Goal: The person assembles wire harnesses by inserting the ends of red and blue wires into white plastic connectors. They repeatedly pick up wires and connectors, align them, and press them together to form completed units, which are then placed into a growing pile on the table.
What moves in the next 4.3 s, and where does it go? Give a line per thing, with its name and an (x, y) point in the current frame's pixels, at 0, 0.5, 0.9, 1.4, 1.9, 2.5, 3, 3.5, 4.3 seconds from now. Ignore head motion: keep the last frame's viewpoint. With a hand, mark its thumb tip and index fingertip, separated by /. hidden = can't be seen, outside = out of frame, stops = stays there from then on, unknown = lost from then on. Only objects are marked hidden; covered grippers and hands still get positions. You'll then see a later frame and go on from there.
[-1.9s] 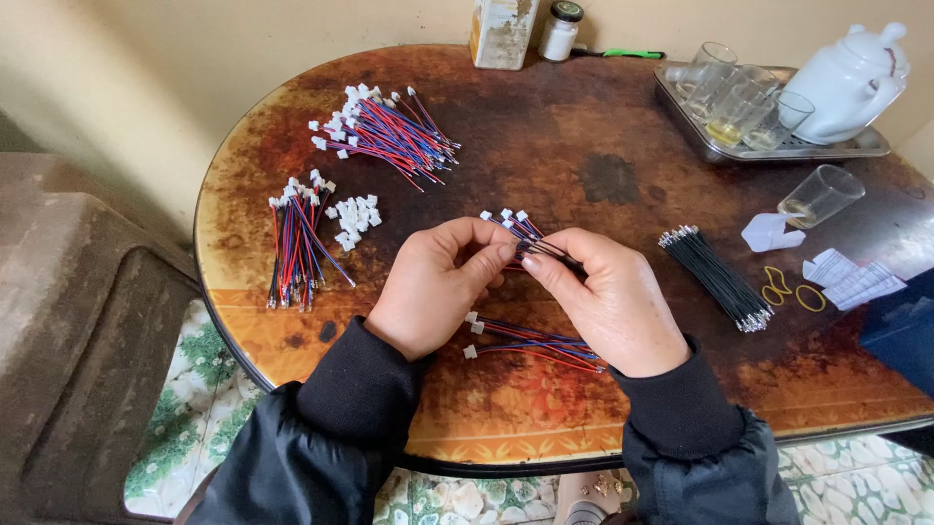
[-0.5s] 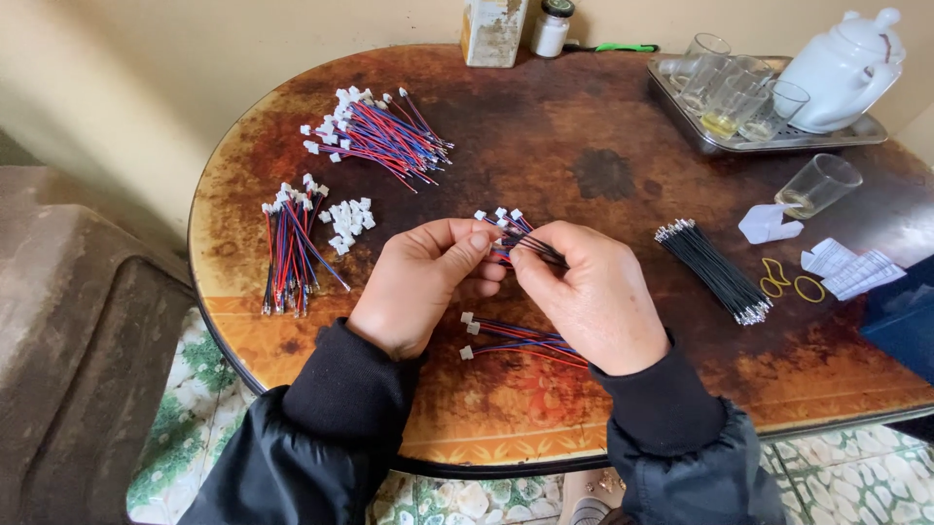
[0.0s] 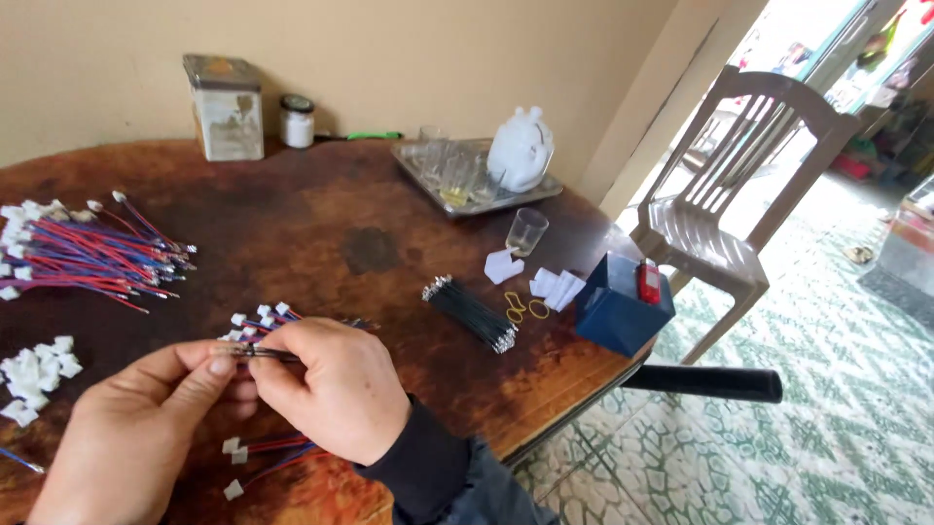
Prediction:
small bunch of black wires: (277, 354) (338, 284) (333, 306) (315, 343) (311, 353) (299, 354) (294, 357) (298, 355) (287, 365)
white connector with red and blue wires: (245, 356) (315, 426) (315, 426) (315, 426) (315, 426) hidden hidden hidden hidden
white connector with red and blue wires: hidden hidden hidden (285, 371) (284, 361) (307, 332) (301, 339) (277, 356) (269, 368)
left hand: (227, 366)/(240, 352) (260, 415)/(275, 407) (227, 404)/(239, 395) (237, 400)/(250, 375) (226, 396)/(242, 387) (242, 376)/(244, 365) (244, 377)/(244, 373) (227, 371)/(234, 350) (230, 385)/(231, 353)
right hand: (262, 359)/(262, 354) (336, 295)/(320, 296) (322, 317)/(332, 325) (286, 353)/(291, 348) (280, 367)/(285, 364) (272, 372)/(276, 373) (260, 378)/(263, 371) (269, 365)/(271, 358) (272, 371)/(265, 370)

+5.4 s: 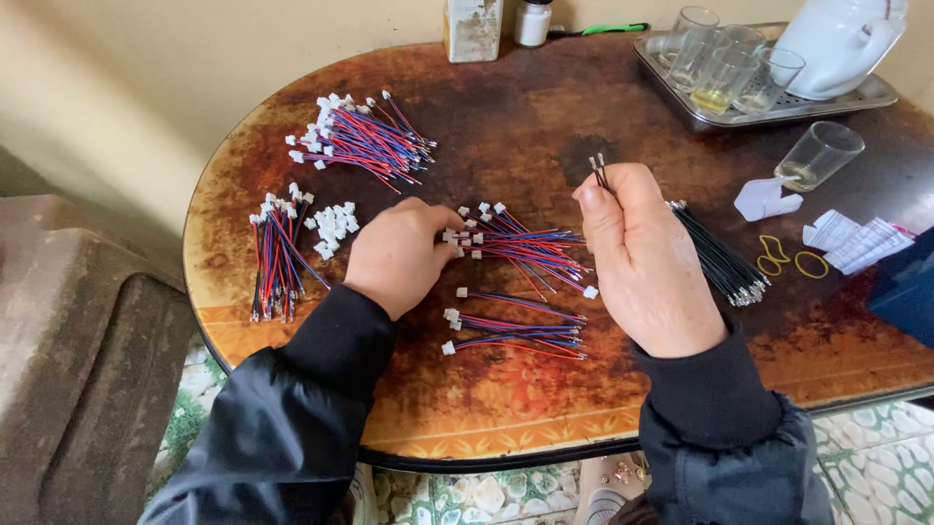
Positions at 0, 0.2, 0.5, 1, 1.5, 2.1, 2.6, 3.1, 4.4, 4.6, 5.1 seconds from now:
small bunch of black wires: (601, 178) (596, 186) (567, 204) (513, 251) (532, 245) (523, 254) (520, 252) (512, 257) (569, 228) (569, 237) (564, 239)
white connector with red and blue wires: (514, 236) (520, 237) (520, 231) (477, 249) (482, 253) (473, 260) (476, 260) (477, 261) (514, 317) stops
left hand: (451, 250)/(458, 231) (456, 250)/(461, 241) (465, 234)/(464, 227) (483, 269)/(487, 252) (462, 253)/(471, 241) (463, 256)/(469, 237) (464, 257)/(471, 237) (468, 262)/(478, 245) (465, 231)/(456, 238) (460, 229)/(453, 231) (459, 227)/(463, 217)
right hand: (593, 193)/(586, 202) (588, 201)/(581, 215) (559, 217)/(562, 216) (491, 259)/(489, 256) (504, 251)/(504, 247) (498, 259)/(496, 260) (498, 257)/(498, 261) (494, 261)/(491, 262) (547, 229)/(551, 230) (544, 236)/(547, 241) (531, 236)/(529, 234)

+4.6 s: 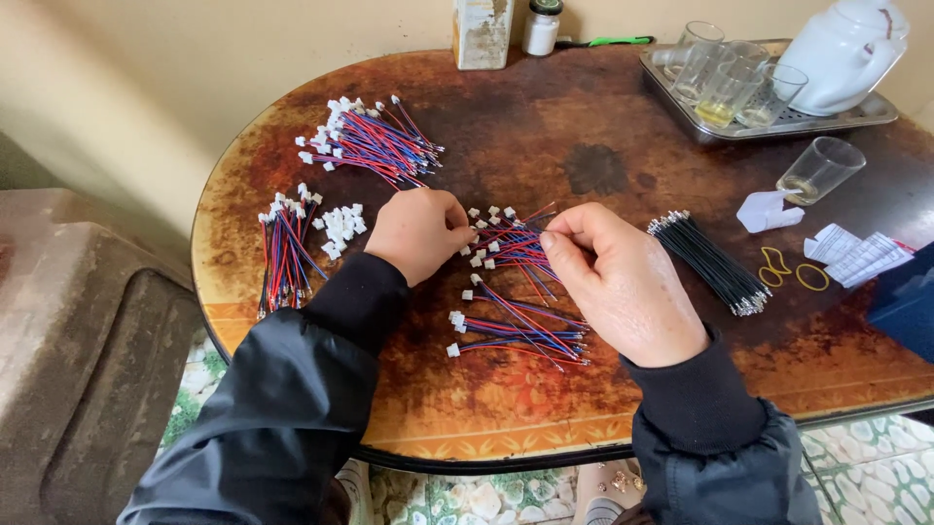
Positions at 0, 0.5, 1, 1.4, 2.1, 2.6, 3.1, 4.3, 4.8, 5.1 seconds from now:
small bunch of black wires: (575, 242) (571, 243) (531, 244) (536, 244) (520, 250) hidden hidden hidden hidden hidden
white connector with red and blue wires: (511, 233) (505, 236) (489, 243) (494, 247) (493, 250) (506, 302) (488, 321) hidden hidden hidden
white connector with red and blue wires: hidden hidden hidden hidden hidden hidden (521, 259) (503, 256) stops
left hand: (466, 233)/(459, 234) (467, 230)/(472, 220) (470, 240)/(478, 233) (474, 247)/(487, 240) (482, 251)/(492, 245) (472, 306)/(478, 305) (469, 264)/(475, 258) (483, 257)/(487, 242) stops
right hand: (551, 241)/(553, 245) (539, 239)/(536, 238) (507, 244)/(510, 240) (512, 242)/(517, 243) (504, 248)/(505, 250) (528, 279)/(517, 274) (511, 303)/(491, 309) (524, 251)/(520, 253) (521, 259)/(515, 263) (520, 259)/(515, 264)

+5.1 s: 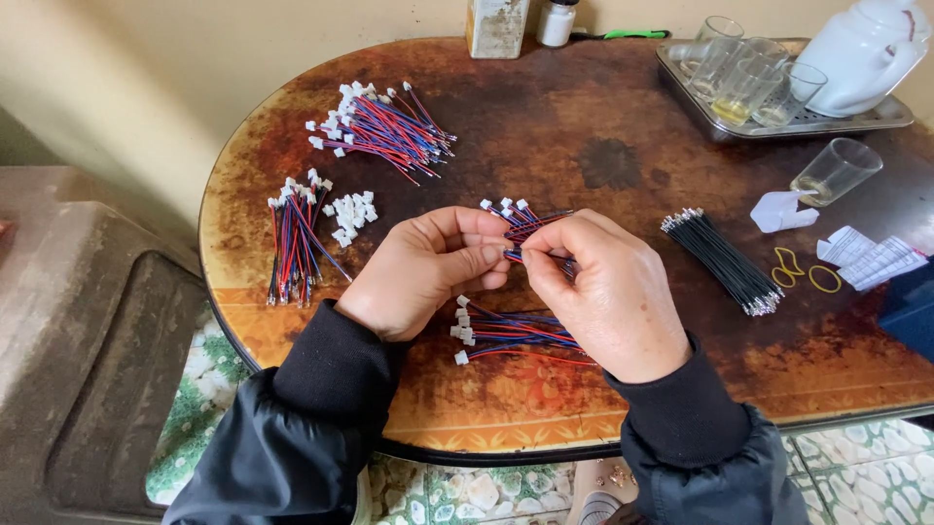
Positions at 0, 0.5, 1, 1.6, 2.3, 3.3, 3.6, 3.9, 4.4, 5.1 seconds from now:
small bunch of black wires: hidden hidden hidden (708, 239) (788, 182) (526, 242) (683, 196) (723, 204) (617, 237) (573, 253)
white connector with red and blue wires: (515, 255) (509, 254) (542, 302) hidden hidden hidden hidden hidden hidden hidden
white connector with red and blue wires: hidden hidden hidden hidden hidden hidden hidden (523, 249) (524, 227) (525, 256)
left hand: (499, 256)/(501, 233) (498, 259)/(499, 237) (499, 284)/(510, 274) (507, 285)/(517, 280) (501, 278)/(511, 273) (461, 204)/(491, 167) (474, 245)/(485, 240) (475, 250)/(472, 245) (462, 220)/(474, 213) (510, 253)/(513, 256)
right hand: (538, 254)/(534, 258) (526, 253)/(523, 260) (692, 236)/(701, 232) (715, 250)/(715, 258) (791, 206)/(778, 184) (532, 250)/(522, 236) (651, 194)/(650, 191) (681, 197)/(687, 197) (586, 239)/(591, 243) (534, 266)/(538, 266)

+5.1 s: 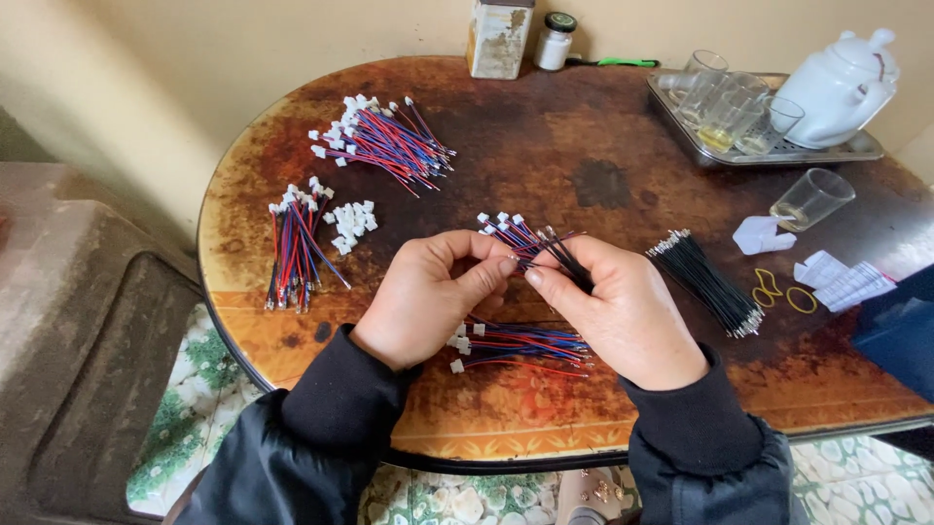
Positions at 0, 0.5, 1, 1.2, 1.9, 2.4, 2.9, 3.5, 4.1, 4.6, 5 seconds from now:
small bunch of black wires: (571, 265) (570, 262) (568, 265) (565, 267) (548, 259) (692, 189) (614, 241) (560, 268) (563, 264) (559, 263) (553, 267)
white connector with red and blue wires: (525, 267) (520, 265) (518, 270) (517, 273) (516, 277) (525, 327) (525, 327) hidden hidden hidden hidden
white connector with red and blue wires: hidden hidden hidden hidden hidden (537, 248) (539, 236) (520, 260) (514, 260) (516, 270) (516, 271)
left hand: (511, 264)/(514, 267) (498, 260)/(507, 252) (498, 265)/(506, 246) (499, 269)/(506, 247) (498, 274)/(503, 244) (500, 257)/(495, 245) (494, 243)/(492, 236) (507, 259)/(514, 263) (492, 259)/(505, 245) (497, 269)/(511, 259) (498, 274)/(513, 261)
right hand: (534, 277)/(537, 277) (539, 266)/(548, 275) (540, 272)/(548, 283) (538, 272)/(550, 285) (531, 265)/(541, 282) (682, 199)/(661, 208) (589, 246)/(591, 259) (524, 273)/(526, 274) (539, 265)/(543, 266) (540, 267)/(544, 264) (536, 273)/(541, 269)

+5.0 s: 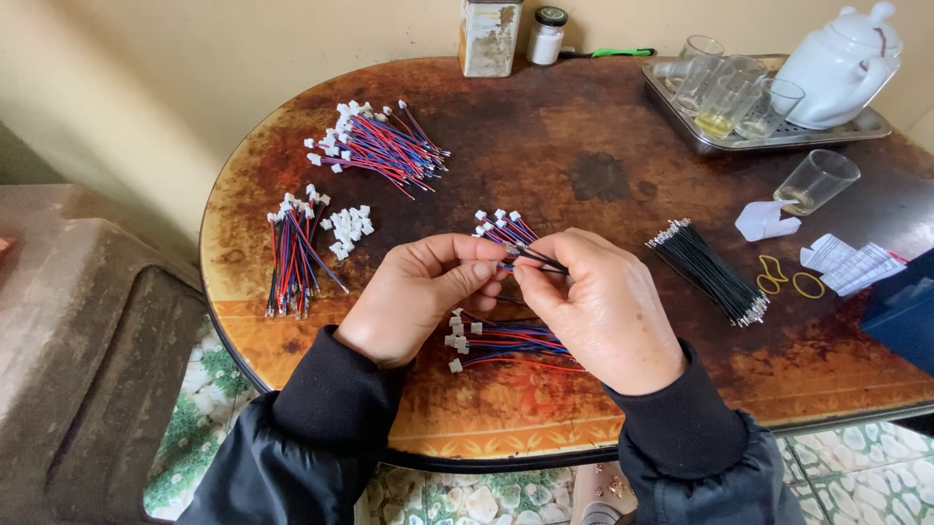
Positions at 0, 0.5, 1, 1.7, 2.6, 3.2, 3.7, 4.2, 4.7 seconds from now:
small bunch of black wires: (543, 260) (533, 264) (612, 208) (630, 192) (565, 247) (556, 263) (563, 256) (559, 256) (538, 258)
white connector with red and blue wires: (506, 265) (503, 266) (526, 307) (525, 313) (525, 313) hidden hidden hidden hidden
white connector with red and blue wires: hidden hidden hidden (532, 268) (525, 253) (515, 263) stops
left hand: (489, 269)/(504, 256) (492, 267)/(504, 259) (479, 285)/(489, 285) (496, 268)/(491, 255) (503, 253)/(503, 245) (506, 265)/(510, 262) (492, 256)/(503, 246) stops
right hand: (525, 267)/(531, 263) (517, 268)/(522, 265) (593, 216)/(576, 222) (620, 205)/(619, 211) (553, 257)/(567, 275) (523, 266)/(524, 271) (532, 259)/(537, 266) (534, 265)/(534, 264) (521, 263)/(522, 258)

